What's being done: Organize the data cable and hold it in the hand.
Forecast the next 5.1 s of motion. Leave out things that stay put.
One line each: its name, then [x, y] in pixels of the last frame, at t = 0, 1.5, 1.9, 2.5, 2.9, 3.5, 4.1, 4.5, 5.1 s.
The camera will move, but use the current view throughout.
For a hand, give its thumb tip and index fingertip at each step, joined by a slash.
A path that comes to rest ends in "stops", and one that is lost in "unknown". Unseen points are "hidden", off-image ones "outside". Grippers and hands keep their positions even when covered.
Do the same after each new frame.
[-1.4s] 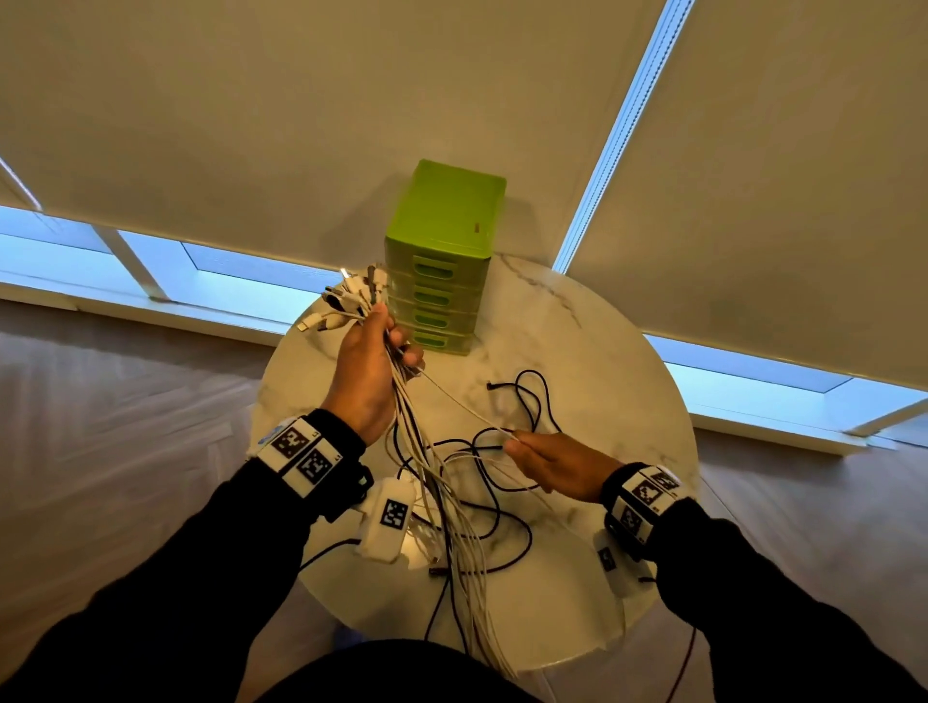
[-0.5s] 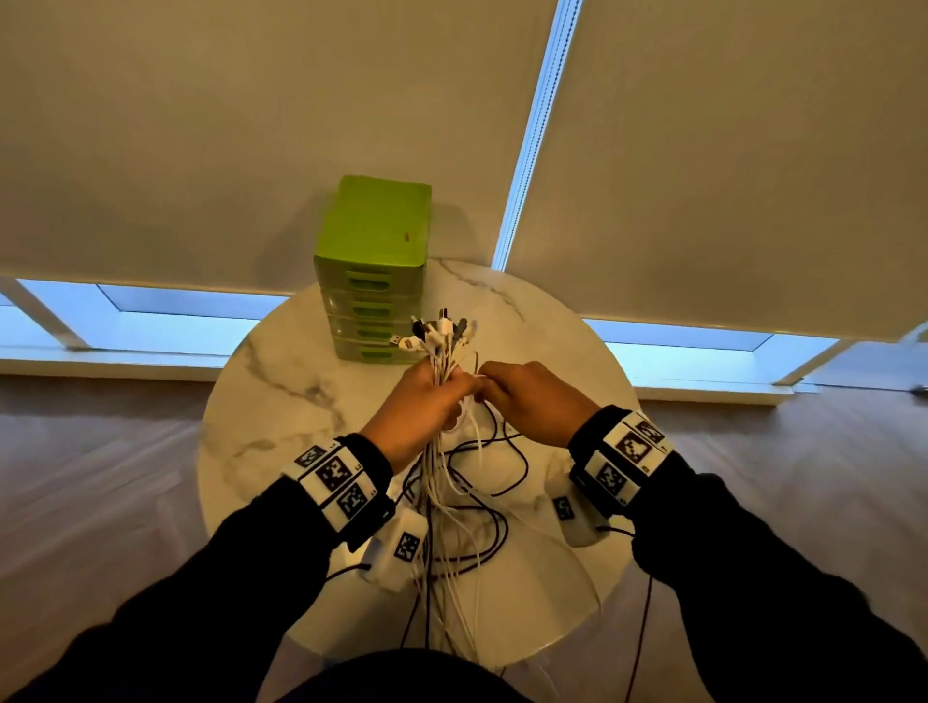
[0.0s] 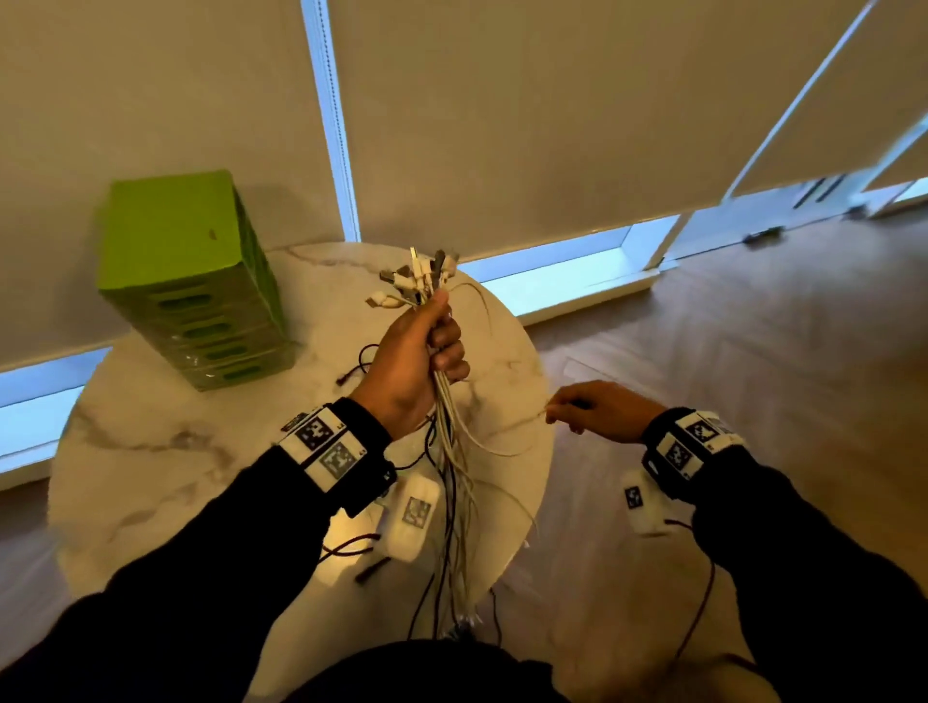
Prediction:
bundle of mostly white data cables: [447, 406] [487, 399] [519, 398] [525, 378] [565, 372] [603, 399] [638, 389] [679, 377] [617, 360]
left hand: [444, 295]/[441, 325] [473, 316]/[476, 340] [522, 315]/[519, 345] [501, 303]/[505, 332] [532, 294]/[539, 321] [642, 339]/[636, 377] [665, 380]/[663, 367] [632, 420]/[629, 405] [637, 330]/[655, 349]
right hand: [549, 408]/[549, 425] [534, 373]/[548, 360] [554, 466]/[526, 366] [523, 397]/[534, 394] [610, 375]/[617, 376] [558, 423]/[555, 403] [630, 367]/[613, 389] [688, 355]/[709, 386] [607, 356]/[595, 360]

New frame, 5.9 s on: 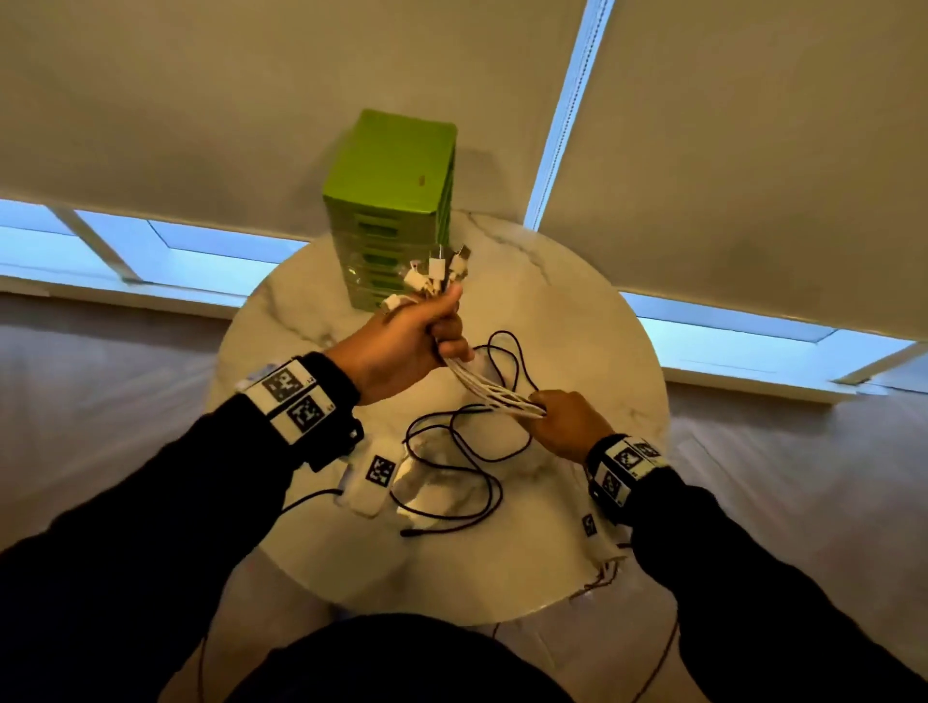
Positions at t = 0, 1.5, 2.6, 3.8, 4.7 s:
bundle of mostly white data cables: [486, 387] [378, 440] [372, 428] [329, 410] [310, 414]
black data cable: [464, 442] [421, 374] [424, 379] [404, 367] [401, 321]
left hand: [461, 289]/[453, 307] [394, 339]/[363, 363] [350, 301]/[371, 361] [317, 290]/[345, 338] [311, 296]/[320, 283]
right hand: [508, 415]/[523, 429] [398, 381]/[408, 384] [386, 388]/[396, 417] [351, 380]/[347, 398] [415, 292]/[414, 308]

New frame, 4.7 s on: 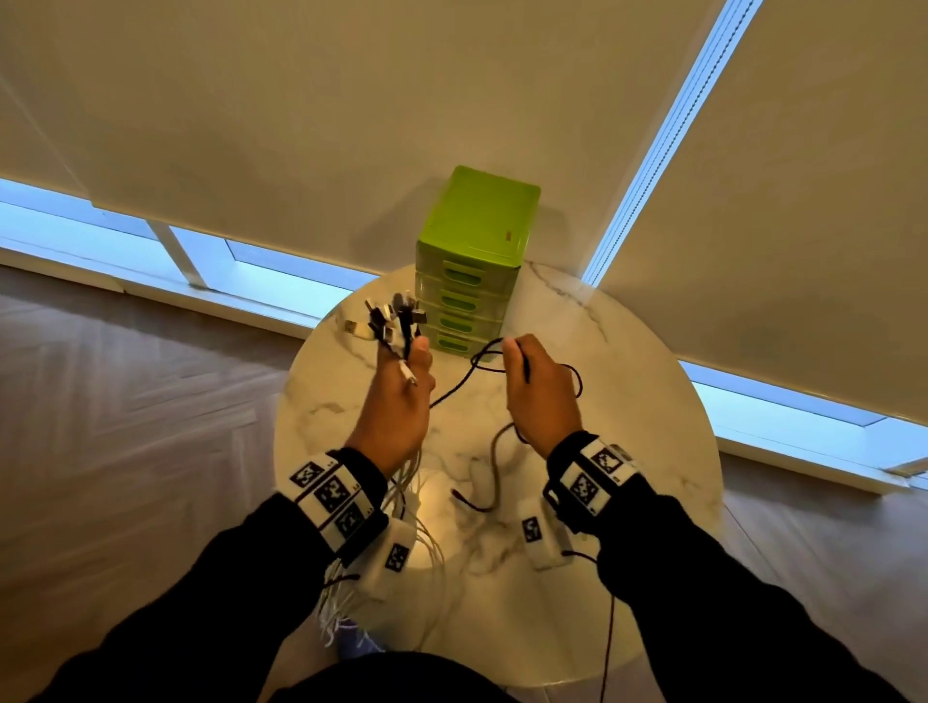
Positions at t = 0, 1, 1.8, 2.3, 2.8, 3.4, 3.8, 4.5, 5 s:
bundle of mostly white data cables: [406, 449] [335, 404] [383, 407] [374, 334] [446, 429] [497, 391] [633, 488] [673, 526] [669, 509]
black data cable: [493, 370] [467, 412] [448, 395] [457, 438] [483, 415] [556, 386] [728, 457] [753, 506] [705, 497]
left hand: [422, 340]/[429, 328] [320, 280]/[330, 302] [403, 311]/[405, 329] [397, 304]/[380, 288] [477, 354]/[478, 402] [545, 354]/[537, 358] [715, 417]/[692, 419] [766, 459]/[744, 472] [743, 428]/[729, 449]
right hand: [508, 344]/[502, 358] [551, 469]/[569, 480] [471, 459]/[483, 464] [567, 421]/[571, 446] [496, 365]/[504, 384] [566, 441]/[568, 467] [769, 564]/[757, 589] [731, 531]/[725, 525] [744, 618]/[813, 574]

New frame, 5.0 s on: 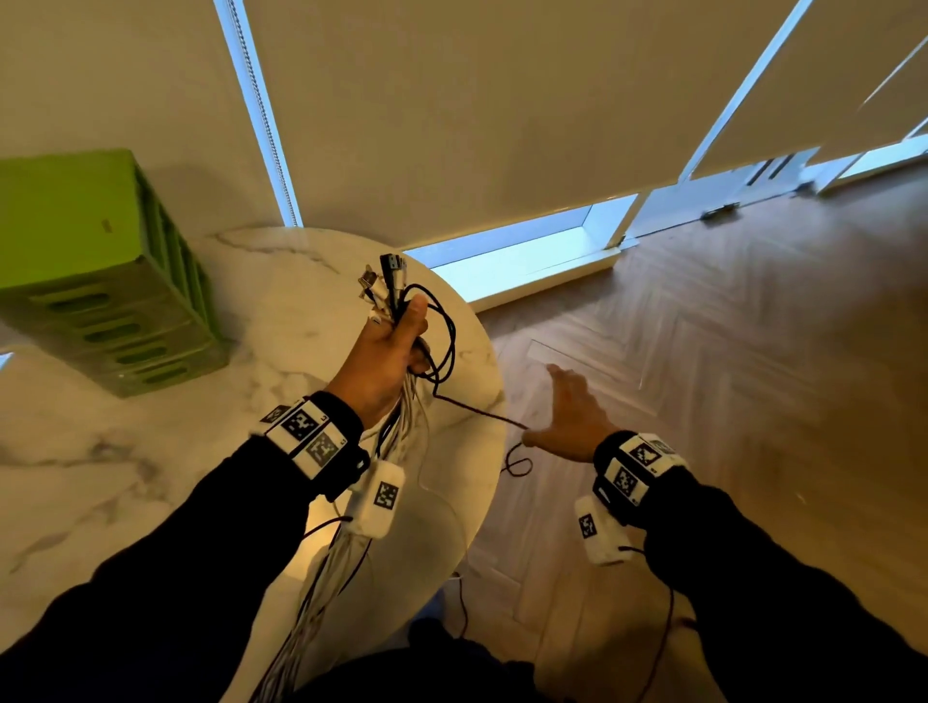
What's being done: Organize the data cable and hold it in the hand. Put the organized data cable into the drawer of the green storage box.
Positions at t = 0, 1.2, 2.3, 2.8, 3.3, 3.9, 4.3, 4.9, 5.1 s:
bundle of mostly white data cables: [402, 406] [371, 406] [304, 440] [117, 505] outside outside [23, 480] [130, 451] [79, 482]
left hand: [418, 299]/[415, 325] [372, 279]/[375, 320] [278, 299]/[332, 316] [221, 533]/[247, 504] outside outside [110, 529]/[87, 543] [37, 526]/[86, 524] [19, 513]/[51, 496]
right hand: [521, 434]/[548, 367] [438, 384]/[437, 396] [282, 394]/[278, 397] [29, 450]/[29, 465] outside outside outside [9, 425]/[14, 445] outside

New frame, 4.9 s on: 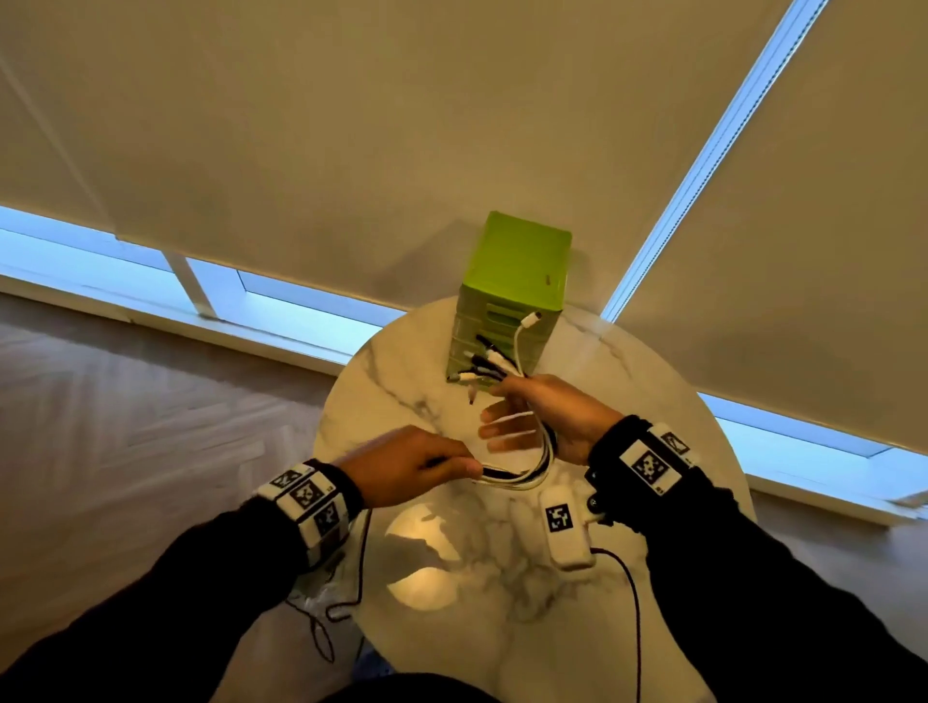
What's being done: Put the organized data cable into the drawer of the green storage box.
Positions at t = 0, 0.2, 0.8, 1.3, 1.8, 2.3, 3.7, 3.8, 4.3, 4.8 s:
bundle of mostly white data cables: [536, 449] [508, 451] [528, 421] [517, 405] [505, 408] [516, 418] [561, 391] [561, 388] [534, 443] [510, 437]
left hand: [477, 463]/[474, 475] [481, 450]/[471, 443] [483, 443]/[479, 415] [457, 392]/[472, 397] [474, 382]/[507, 378] [493, 383]/[529, 381] [547, 502]/[550, 476] [545, 489]/[533, 494] [478, 487]/[466, 482] [491, 449]/[487, 439]
right hand: [488, 388]/[476, 399] [468, 395]/[447, 415] [511, 397]/[502, 397] [521, 374]/[509, 397] [474, 434]/[483, 409] [495, 459]/[499, 464] [525, 385]/[534, 406] [530, 376]/[520, 390] [517, 429]/[512, 432] [512, 468]/[509, 474]

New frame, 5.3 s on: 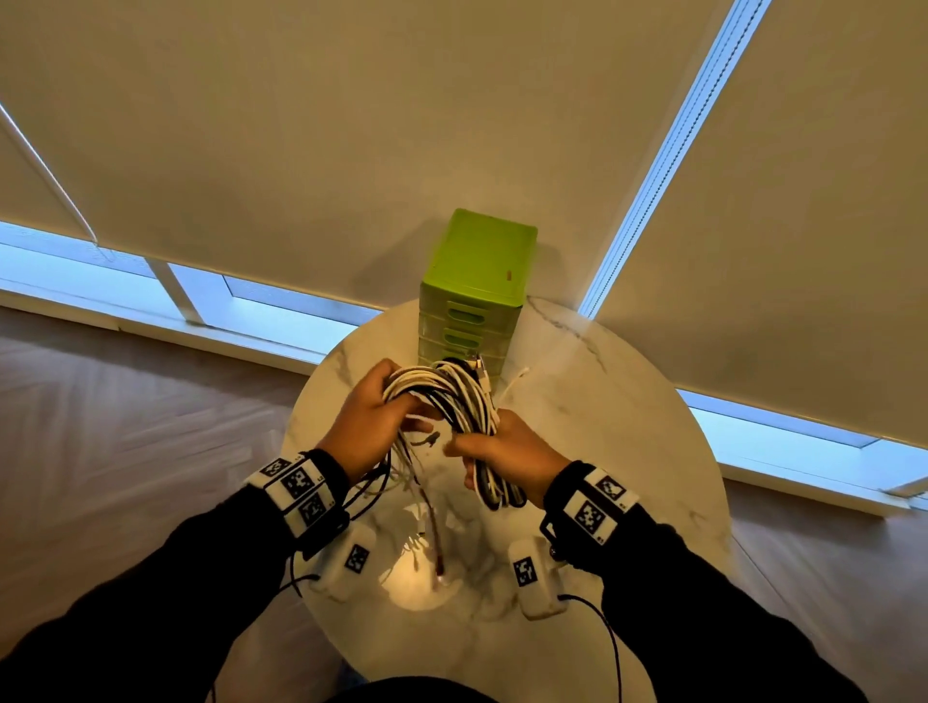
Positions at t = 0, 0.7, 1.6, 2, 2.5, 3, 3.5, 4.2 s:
bundle of mostly white data cables: [464, 416] [464, 429] [518, 404] [530, 394] [547, 380] [531, 380] [487, 419] [498, 436]
left hand: [418, 395]/[417, 386] [448, 397]/[456, 380] [440, 426]/[440, 425] [449, 445]/[463, 444] [445, 441]/[436, 410] [450, 387]/[501, 419] [450, 396]/[478, 403] [461, 409]/[468, 403]
right hand: [447, 444]/[453, 445] [427, 461]/[424, 430] [482, 406]/[479, 410] [499, 394]/[486, 393] [516, 371]/[518, 375] [494, 378]/[494, 383] [458, 433]/[448, 421] [467, 457]/[458, 441]

